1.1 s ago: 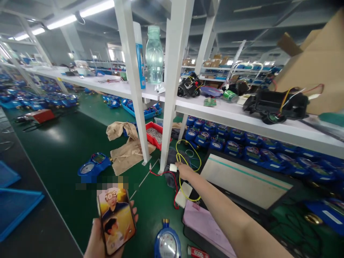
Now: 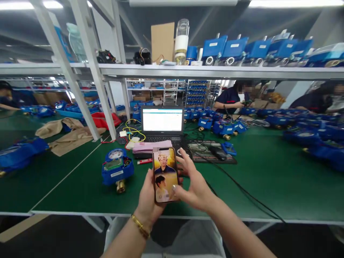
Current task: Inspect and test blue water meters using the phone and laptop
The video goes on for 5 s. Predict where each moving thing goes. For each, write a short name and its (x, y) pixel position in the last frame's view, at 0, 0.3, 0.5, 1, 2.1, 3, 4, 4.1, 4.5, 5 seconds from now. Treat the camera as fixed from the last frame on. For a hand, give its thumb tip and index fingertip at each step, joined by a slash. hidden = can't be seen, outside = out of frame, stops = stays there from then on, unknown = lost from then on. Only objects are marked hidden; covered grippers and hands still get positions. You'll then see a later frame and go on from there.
smartphone: (166, 176) (167, 173) (169, 166) (171, 159) stops
left hand: (153, 169)/(168, 163) (156, 165)/(170, 159) (159, 159)/(173, 157) (163, 152)/(171, 150) (160, 154)/(168, 150) stops
right hand: (177, 185)/(181, 150) (175, 189)/(183, 154) (190, 158)/(192, 141) (182, 154)/(182, 139) (179, 161)/(177, 151) (177, 165)/(175, 152) (173, 174)/(174, 150) (172, 173)/(175, 150) (180, 162)/(175, 152) (179, 163)/(175, 152)

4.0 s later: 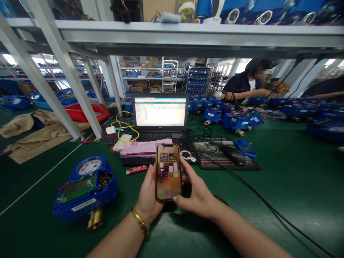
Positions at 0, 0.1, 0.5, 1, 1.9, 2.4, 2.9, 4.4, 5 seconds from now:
smartphone: (168, 172) (168, 172) (170, 173) (170, 173) (169, 174) (170, 175) (170, 175) (181, 185) (180, 185)
left hand: (155, 164)/(170, 159) (155, 164)/(170, 158) (155, 165)/(169, 159) (155, 164)/(168, 157) (164, 174)/(166, 159) (171, 188)/(166, 157) (170, 188)/(166, 160) (179, 202)/(179, 168) (179, 201)/(178, 165)
right hand: (175, 197)/(177, 157) (175, 195)/(178, 157) (186, 176)/(178, 158) (185, 178)/(179, 160) (178, 188)/(177, 157) (178, 188)/(180, 156) (178, 191)/(169, 170) (190, 173)/(180, 158) (196, 168)/(189, 151)

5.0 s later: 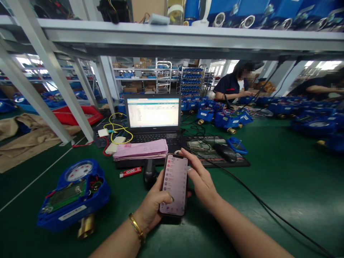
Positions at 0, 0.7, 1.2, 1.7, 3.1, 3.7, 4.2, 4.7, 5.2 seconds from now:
smartphone: (174, 186) (173, 184) (172, 181) (171, 180) (167, 173) stops
left hand: (173, 202)/(171, 166) (162, 172)/(177, 169) (160, 170)/(173, 164) (159, 170)/(173, 165) (156, 163)/(169, 159) (156, 163)/(169, 160) (157, 164)/(169, 161) stops
right hand: (188, 168)/(182, 151) (188, 169)/(184, 150) (187, 172)/(184, 150) (187, 171)/(183, 151) (177, 185)/(176, 154) (180, 180)/(178, 154) (178, 182)/(177, 154) (176, 183)/(179, 153) (177, 179)/(178, 154)

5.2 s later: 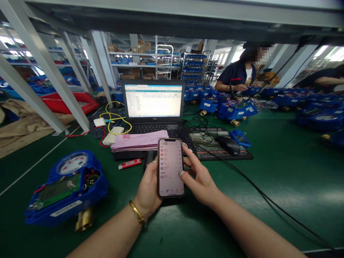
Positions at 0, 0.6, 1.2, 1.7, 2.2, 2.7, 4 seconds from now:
right hand: (179, 173)/(181, 146) (183, 172)/(182, 145) (181, 175)/(182, 145) (172, 179)/(182, 146) (183, 171)/(180, 145) (187, 167)/(183, 144) (187, 166)/(186, 142)

